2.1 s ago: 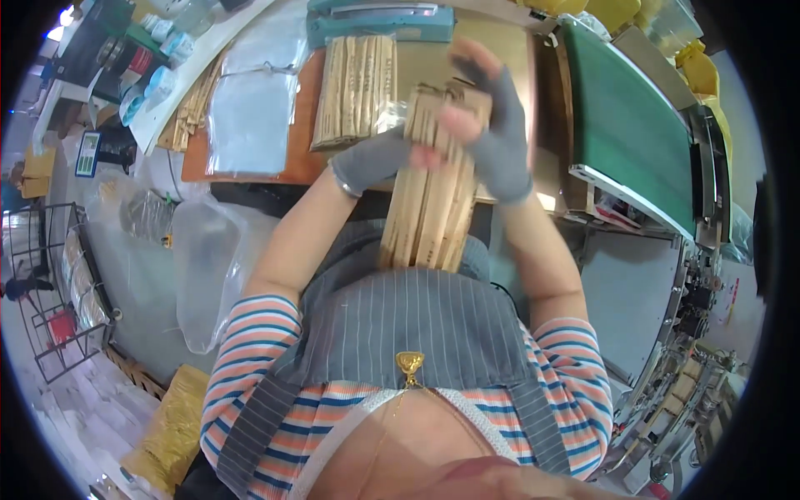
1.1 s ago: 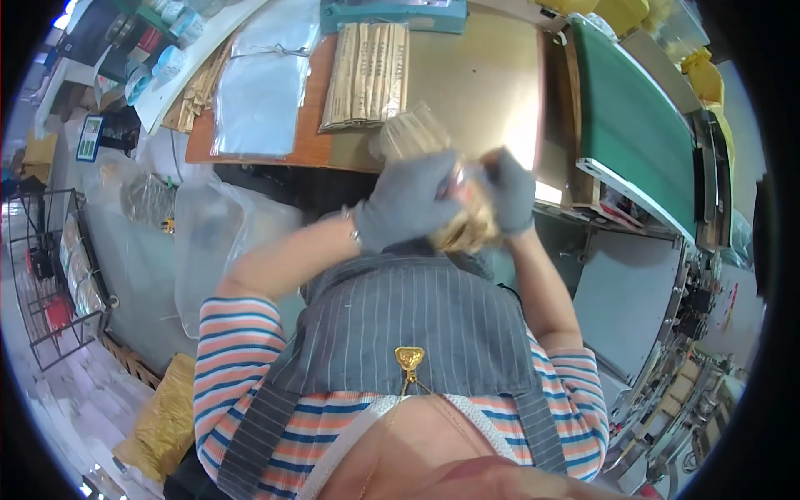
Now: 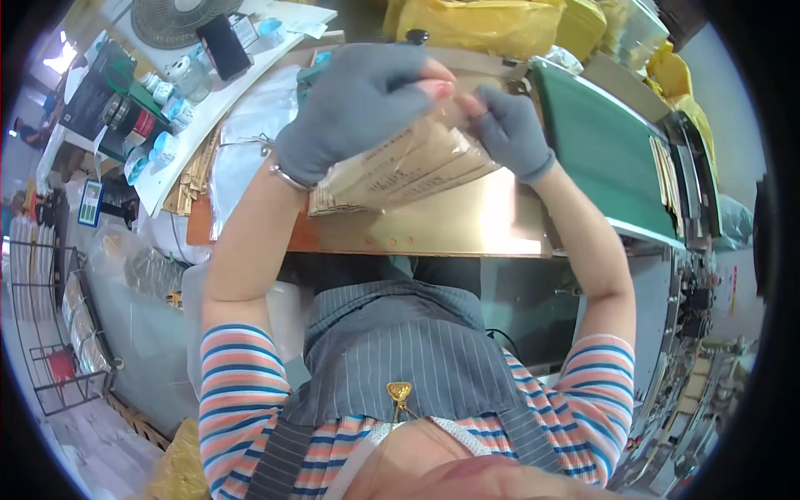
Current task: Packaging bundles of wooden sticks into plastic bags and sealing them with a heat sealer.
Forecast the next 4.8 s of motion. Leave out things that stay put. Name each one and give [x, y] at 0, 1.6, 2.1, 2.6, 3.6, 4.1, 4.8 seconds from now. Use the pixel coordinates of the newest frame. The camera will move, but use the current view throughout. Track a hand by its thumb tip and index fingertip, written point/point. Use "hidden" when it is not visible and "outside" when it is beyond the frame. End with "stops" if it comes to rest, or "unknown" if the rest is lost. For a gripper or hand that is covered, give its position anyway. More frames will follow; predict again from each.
bundle of paper-sleeved wooden sticks: [406, 165] [367, 138] [248, 252] [255, 345] [243, 308] stops
small clear plastic bag: [410, 157] [367, 133] [244, 248] [255, 345] [243, 308] stops
clear pack of wooden sticks: [328, 194] [328, 181] [248, 284] [256, 347] hidden hidden hidden
large translucent plastic sack: [285, 319] [285, 319] [200, 351] [234, 354] [251, 275] stops
small clear plastic bag: hidden hidden hidden hidden [262, 192] [365, 179] [344, 155]
bundle of paper-sleeved wooden sticks: [665, 181] [665, 181] [665, 181] [665, 181] [665, 181] [665, 181] [483, 145]
left hand: [435, 99]/[439, 81] [317, 153]/[307, 160] [203, 293]/[197, 285] [219, 389]/[234, 390] [250, 206]/[245, 209] [335, 181]/[350, 192] [409, 153]/[391, 138]
right hand: [461, 104]/[473, 117] [401, 74]/[414, 75] [273, 220]/[256, 214] [262, 312]/[253, 311] [408, 221]/[410, 201] [400, 175]/[410, 177] [488, 124]/[507, 121]

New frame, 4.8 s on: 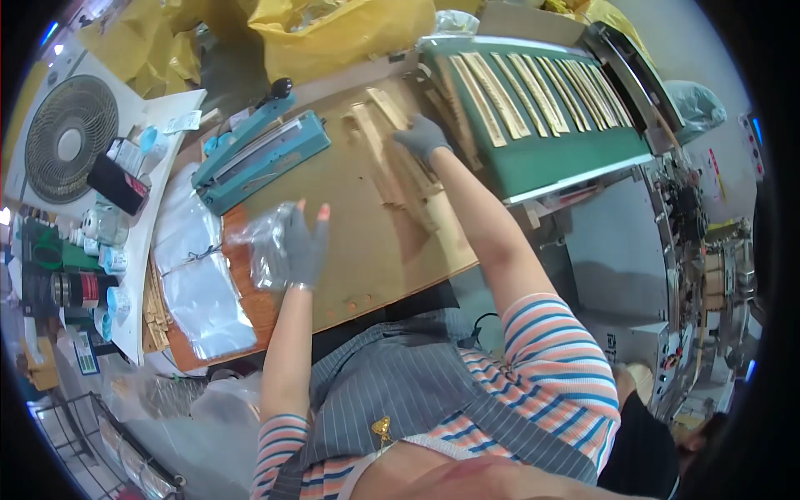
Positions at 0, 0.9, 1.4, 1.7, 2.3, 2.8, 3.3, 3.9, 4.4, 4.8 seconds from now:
small clear plastic bag: [266, 244] [292, 204] [285, 206] [288, 205] [300, 201] [236, 249] [284, 290] [336, 329] [314, 247] [321, 230]
bundle of paper-sleeved wooden sticks: [398, 156] [394, 167] [385, 155] [382, 158] [357, 187] [314, 239] [344, 372] [353, 348] [307, 259] [325, 242]
left hand: [324, 212]/[303, 201] [342, 197]/[320, 179] [351, 204]/[324, 184] [352, 205]/[326, 184] [347, 164]/[343, 167] [354, 257]/[303, 182] [319, 308]/[339, 274] [363, 372]/[343, 376] [259, 224]/[254, 219] [263, 181]/[272, 169]
right hand: [392, 134]/[412, 120] [411, 244]/[424, 220] [557, 95]/[587, 99] [498, 103]/[500, 85] [347, 161]/[352, 159] [341, 251]/[325, 158] [317, 286]/[288, 277] [388, 315]/[358, 320] [358, 163]/[352, 153] [391, 127]/[385, 123]

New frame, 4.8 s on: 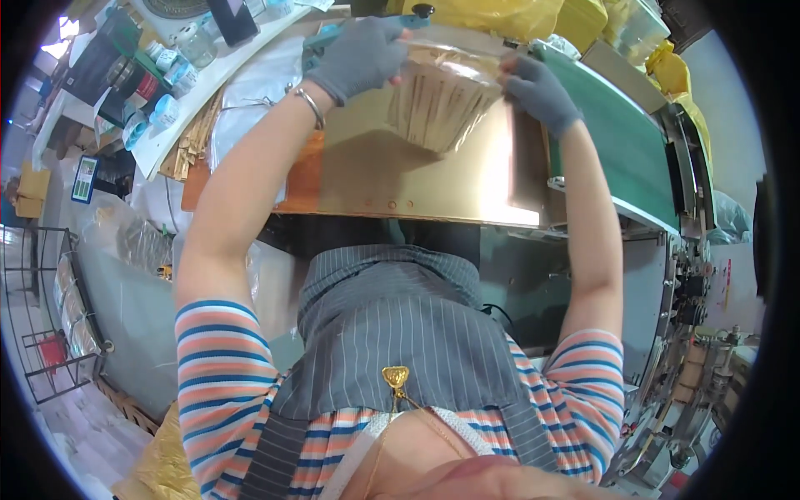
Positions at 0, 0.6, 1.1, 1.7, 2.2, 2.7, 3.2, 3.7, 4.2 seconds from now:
teal heat sealer with lever: [322, 44] [322, 44] [361, 38] [367, 45] [369, 57] stops
small clear plastic bag: [444, 94] [388, 96] [369, 95] [368, 103] [339, 125] stops
bundle of paper-sleeved wooden sticks: [444, 102] [388, 100] [367, 97] [368, 106] [339, 125] stops
small clear plastic bag: hidden hidden hidden hidden [252, 168] [349, 130] [355, 118] [349, 135] [345, 132]
left hand: [411, 46]/[415, 48] [405, 92]/[402, 76] [369, 83]/[368, 87] [358, 105]/[359, 109] [250, 180]/[244, 183] [361, 141]/[363, 137] [354, 99]/[366, 80] [400, 126]/[377, 108] [392, 124]/[370, 107]
right hand: [510, 74]/[507, 70] [426, 52]/[439, 61] [410, 19]/[421, 23] [423, 51]/[436, 45] [444, 183]/[454, 163] [379, 152]/[387, 149] [418, 181]/[435, 158] [416, 189]/[432, 166] [417, 190]/[432, 167]

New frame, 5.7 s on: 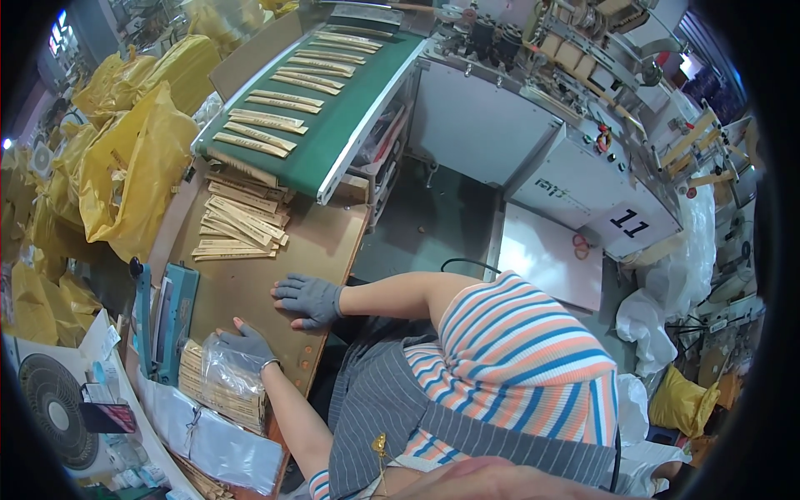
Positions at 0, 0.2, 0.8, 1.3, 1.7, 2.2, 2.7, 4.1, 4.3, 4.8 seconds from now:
small clear plastic bag: [231, 364] [233, 361] [238, 355] [231, 329] [226, 333] [228, 330] [209, 326] [221, 365] [297, 353] [221, 298]
bundle of paper-sleeved wooden sticks: [244, 219] [244, 219] [244, 219] [246, 238] [247, 259] [241, 249] [250, 284] [327, 359] [318, 349] [219, 287]

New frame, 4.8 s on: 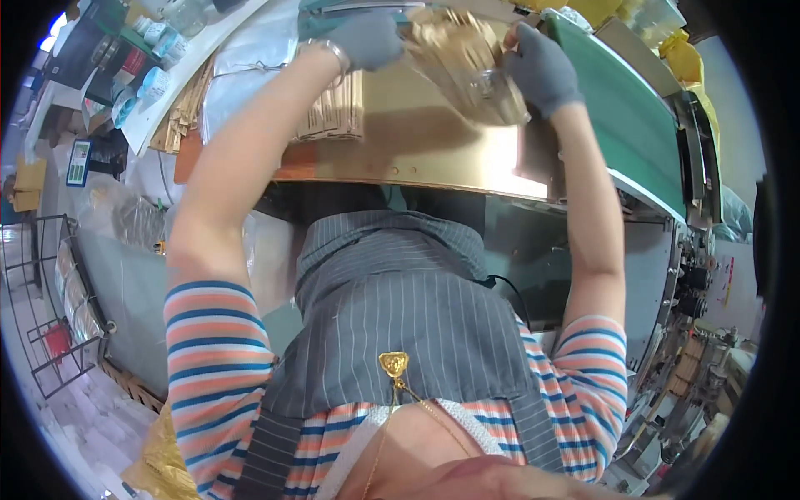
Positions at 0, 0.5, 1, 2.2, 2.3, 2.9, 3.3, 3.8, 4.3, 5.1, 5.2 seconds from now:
large translucent plastic sack: [269, 256] [269, 256] [269, 256] [269, 256] [269, 256] [269, 256] [242, 288] [216, 269] [202, 254] stops
small clear plastic bag: [335, 106] [335, 106] [335, 106] [335, 106] [335, 106] [333, 169] [176, 278] [225, 256] [225, 256] hidden hidden
bundle of paper-sleeved wooden sticks: [335, 106] [335, 106] [335, 106] [335, 106] [335, 106] [333, 169] [176, 278] [225, 256] [225, 256] hidden hidden
small clear plastic bag: [465, 69] [466, 72] [397, 67] [373, 89] [376, 95] [327, 119] [165, 250] [216, 254] [216, 254] hidden hidden
bundle of paper-sleeved wooden sticks: [465, 65] [463, 80] [397, 70] [373, 91] [377, 96] [326, 120] [164, 251] [216, 254] [216, 254] hidden hidden
small clear plastic bag: hidden hidden hidden hidden hidden hidden hidden hidden hidden [335, 97] [343, 119]
left hand: [394, 44]/[392, 49] [434, 14]/[423, 22] [413, 54]/[406, 36] [371, 61]/[365, 63] [365, 63]/[355, 65] [301, 123]/[305, 123] [212, 330]/[218, 347] [191, 347]/[205, 350] [149, 293]/[149, 293] [338, 116]/[343, 119] [328, 122]/[333, 126]
right hand: [510, 42]/[510, 34] [541, 38]/[537, 30] [434, 3]/[443, 6] [390, 86]/[402, 63] [393, 91]/[402, 72] [341, 121]/[332, 120] [192, 249]/[161, 224] [255, 196]/[223, 192] [343, 122]/[350, 91] [354, 129]/[355, 133] [376, 110]/[384, 122]

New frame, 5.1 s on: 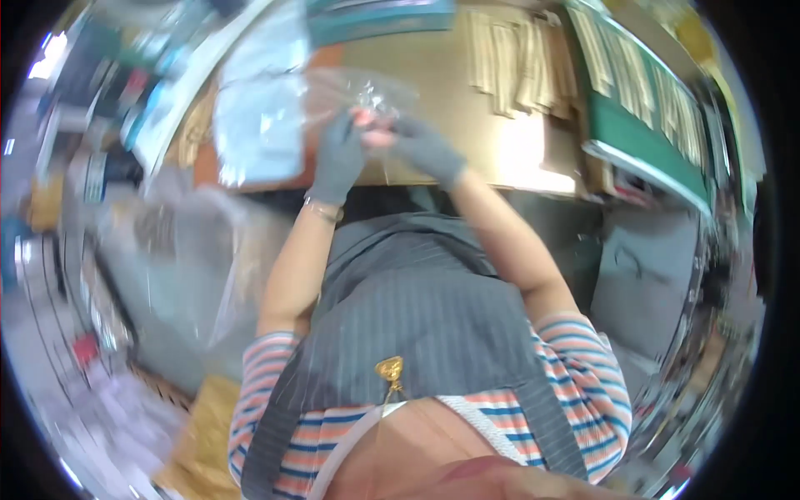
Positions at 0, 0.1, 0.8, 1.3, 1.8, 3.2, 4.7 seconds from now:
small clear plastic bag: [356, 97] [366, 120] [338, 94] [392, 55] [396, 53] [398, 64] hidden
bundle of paper-sleeved wooden sticks: [515, 62] [515, 62] [506, 61] [515, 66] [517, 66] [509, 56] [430, 173]
left hand: [361, 117]/[366, 120] [351, 124]/[356, 127] [399, 85]/[390, 72] [451, 71]/[438, 51] [455, 71]/[444, 50] [466, 80]/[441, 61] [412, 131]/[425, 108]
right hand: [378, 131]/[379, 134] [400, 110]/[409, 121] [514, 64]/[549, 56] [504, 146]/[524, 133] [498, 145]/[519, 132] [524, 37]/[546, 33] [422, 115]/[412, 113]

